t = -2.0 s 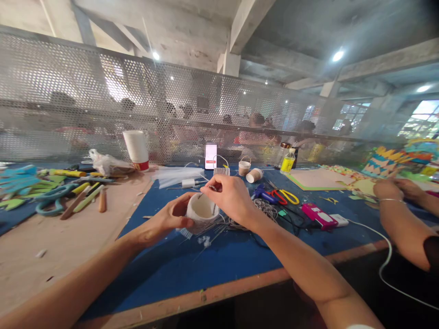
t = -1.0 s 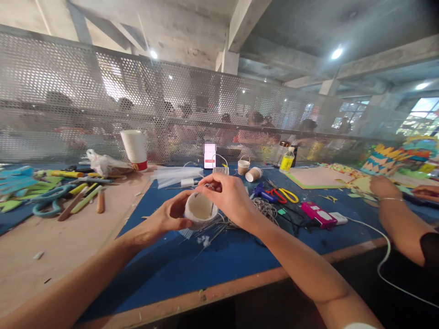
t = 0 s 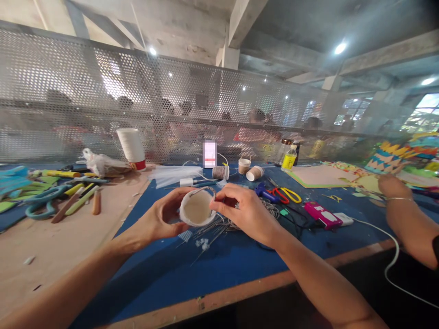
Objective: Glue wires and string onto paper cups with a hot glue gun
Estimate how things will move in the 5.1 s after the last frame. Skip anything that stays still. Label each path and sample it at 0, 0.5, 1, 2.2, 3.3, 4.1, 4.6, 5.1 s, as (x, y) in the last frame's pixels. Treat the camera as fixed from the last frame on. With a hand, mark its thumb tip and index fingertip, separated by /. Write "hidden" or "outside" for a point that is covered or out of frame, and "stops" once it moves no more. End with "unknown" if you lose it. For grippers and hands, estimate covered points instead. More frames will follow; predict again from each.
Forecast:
left hand: (191, 227)/(197, 193) (191, 227)/(196, 193) (192, 227)/(199, 192) (200, 220)/(191, 190) (204, 218)/(201, 191) (202, 206)/(204, 191) (203, 191)/(203, 187) (202, 189)/(204, 193)
right hand: (212, 204)/(212, 207) (213, 207)/(216, 211) (209, 207)/(212, 209) (198, 222)/(207, 189) (210, 195)/(209, 194) (209, 190)/(209, 191) stops

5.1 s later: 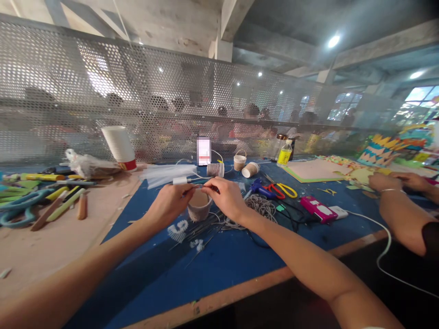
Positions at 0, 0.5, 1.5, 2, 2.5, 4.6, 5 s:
right hand: (202, 188)/(203, 190) (202, 189)/(202, 190) (203, 188)/(203, 187) (205, 188)/(203, 186) (204, 188)/(203, 187) (204, 189)/(206, 182) (196, 220)/(201, 181)

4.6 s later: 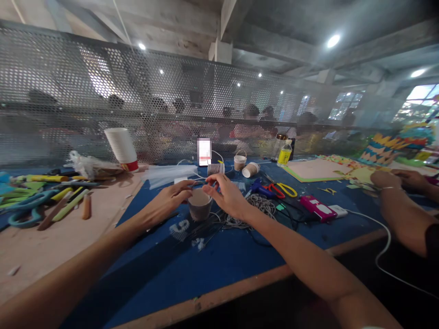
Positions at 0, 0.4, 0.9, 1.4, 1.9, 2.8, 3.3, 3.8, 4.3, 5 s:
string-wrapped paper cup with wire handle: (200, 206) (201, 200) (201, 194) stops
right hand: (204, 189)/(206, 182) (197, 219)/(202, 181) (198, 216)/(205, 172) (197, 215)/(207, 171) (199, 209)/(210, 172) (201, 208)/(210, 174) (201, 208)/(209, 174) (201, 208)/(207, 175) (200, 207)/(206, 178) (201, 207)/(204, 181)

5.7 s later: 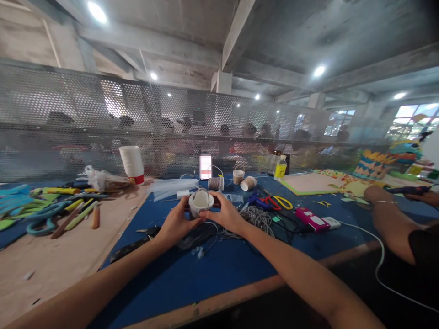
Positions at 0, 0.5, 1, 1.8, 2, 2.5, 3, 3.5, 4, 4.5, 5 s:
right hand: (201, 216)/(205, 194) (202, 214)/(207, 195) (205, 209)/(206, 196) (203, 212)/(207, 194) (205, 211)/(208, 194) (211, 203)/(209, 194) (207, 209)/(210, 191) (202, 215)/(210, 191) (202, 216)/(207, 192) (202, 216)/(206, 191) (205, 208)/(211, 190)

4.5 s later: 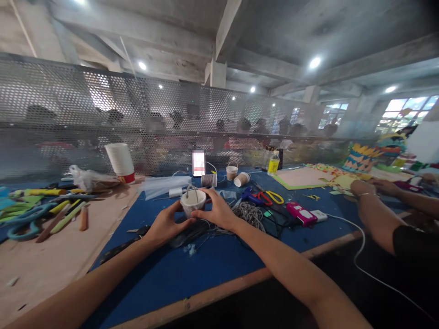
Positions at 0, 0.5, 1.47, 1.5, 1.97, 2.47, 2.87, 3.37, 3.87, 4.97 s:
string-wrapped paper cup with wire handle: (193, 203) (198, 198) (236, 174) (236, 174) (234, 174) (228, 177) (213, 187) (206, 193) (199, 204) (193, 209)
string-wrapped paper cup: (209, 181) (209, 181) (213, 179) (213, 179) (213, 178) (196, 179) (184, 197) (175, 199) stops
left hand: (194, 218)/(191, 204) (191, 213)/(191, 200) (214, 182)/(214, 174) (214, 183)/(214, 174) (213, 182)/(210, 173) (204, 181)/(190, 172) (191, 202)/(178, 189) (170, 200)/(165, 180) (190, 197)/(201, 195) (186, 200)/(198, 200)
right hand: (192, 215)/(197, 190) (196, 207)/(202, 189) (233, 175)/(244, 169) (233, 175)/(245, 169) (230, 176)/(241, 168) (227, 178)/(231, 170) (217, 188)/(217, 178) (215, 192)/(210, 182) (207, 201)/(198, 191) (200, 204)/(202, 190)

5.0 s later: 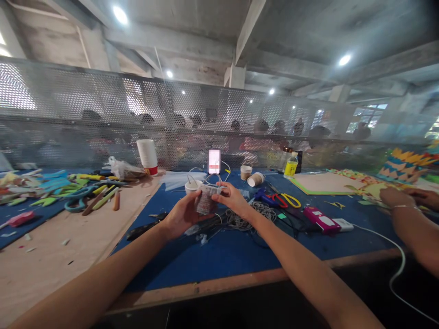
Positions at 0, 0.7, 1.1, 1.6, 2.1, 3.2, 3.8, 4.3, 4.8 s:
left hand: (201, 191)/(212, 192) (208, 196)/(202, 188) (207, 195)/(203, 189) (207, 196)/(199, 188) (211, 201)/(196, 187) (201, 192)/(201, 191) (203, 195)/(200, 192) (205, 196)/(203, 191) (207, 199)/(203, 193)
right hand: (213, 196)/(216, 184) (215, 192)/(218, 193) (215, 191)/(218, 192) (217, 188)/(217, 193) (211, 196)/(215, 193) (213, 197)/(210, 191) (218, 193)/(212, 189) (216, 196)/(211, 189) (215, 198)/(209, 191)

